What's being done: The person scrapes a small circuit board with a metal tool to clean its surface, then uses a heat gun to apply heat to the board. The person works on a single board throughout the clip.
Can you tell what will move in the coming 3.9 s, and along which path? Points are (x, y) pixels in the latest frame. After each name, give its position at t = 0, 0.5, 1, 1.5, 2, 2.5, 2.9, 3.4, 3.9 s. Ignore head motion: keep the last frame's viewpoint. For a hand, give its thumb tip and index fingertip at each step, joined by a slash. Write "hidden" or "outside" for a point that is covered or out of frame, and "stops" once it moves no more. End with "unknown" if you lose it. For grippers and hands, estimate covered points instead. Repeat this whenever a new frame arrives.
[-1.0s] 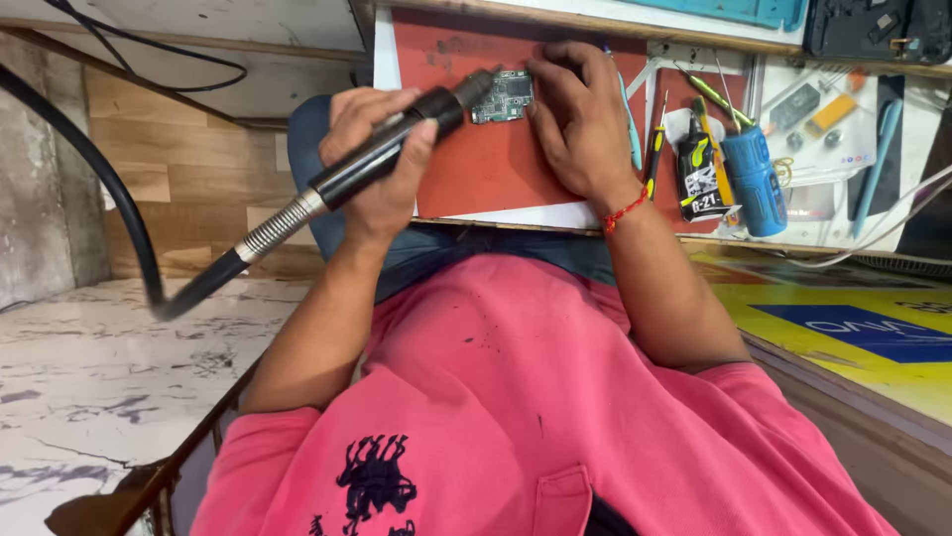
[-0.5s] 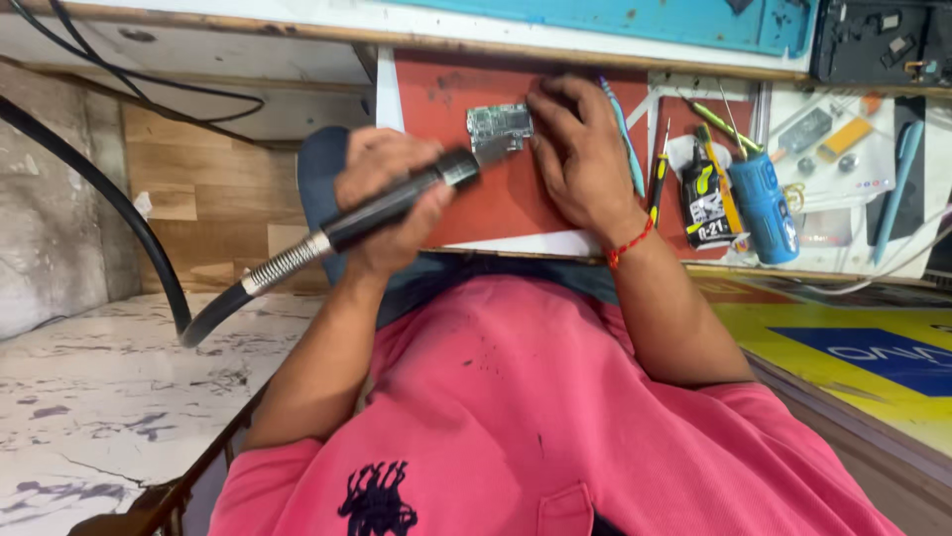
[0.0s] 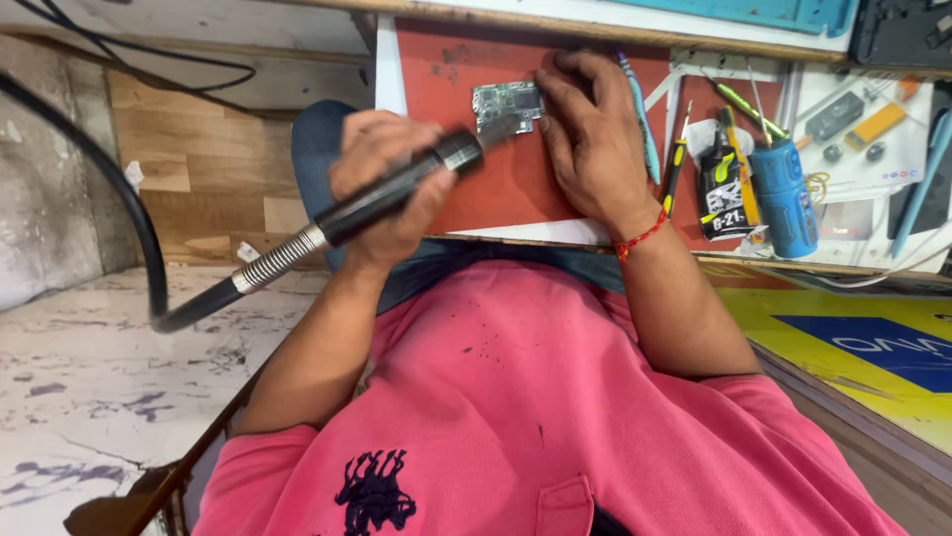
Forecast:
black heat gun with hose: (390, 192) (379, 176) (374, 183) (393, 197) (393, 204) (387, 197) (394, 184) (391, 204) (340, 193)
left hand: (451, 174)/(430, 143) (438, 146)/(411, 112) (438, 155)/(416, 125) (461, 179)/(437, 143) (455, 186)/(436, 154) (447, 168)/(422, 143) (461, 165)/(435, 129) (445, 184)/(431, 157) (392, 173)/(374, 145)

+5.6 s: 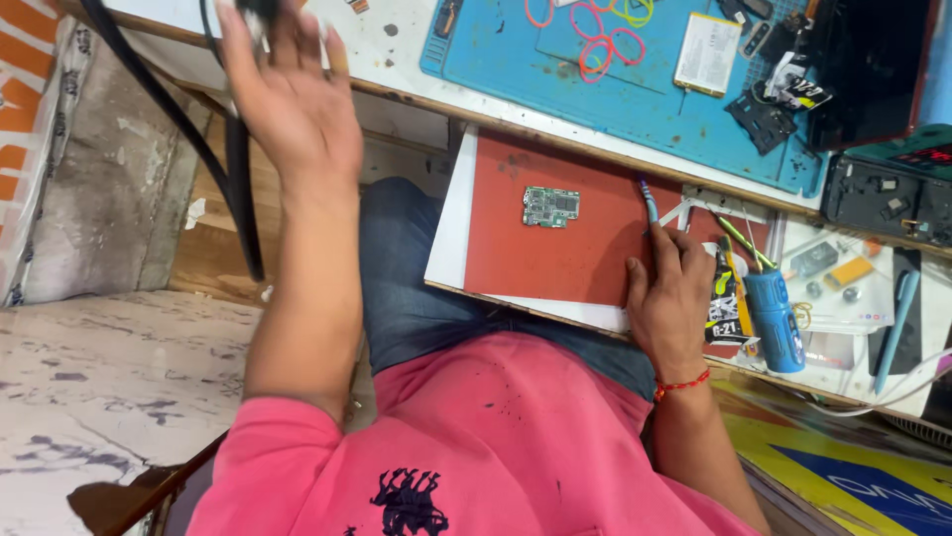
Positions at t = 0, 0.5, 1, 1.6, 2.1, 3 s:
black heat gun with hose: (256, 12) (273, 46) (288, 77) stops
blue and purple toothbrush: (654, 222) (616, 225) (595, 228) (587, 237) (606, 215) (609, 212)
right hand: (636, 265)/(657, 229) (640, 261)/(636, 233) (619, 252)/(616, 228) (623, 273)/(599, 222) (620, 269)/(594, 218) (630, 264)/(611, 214)

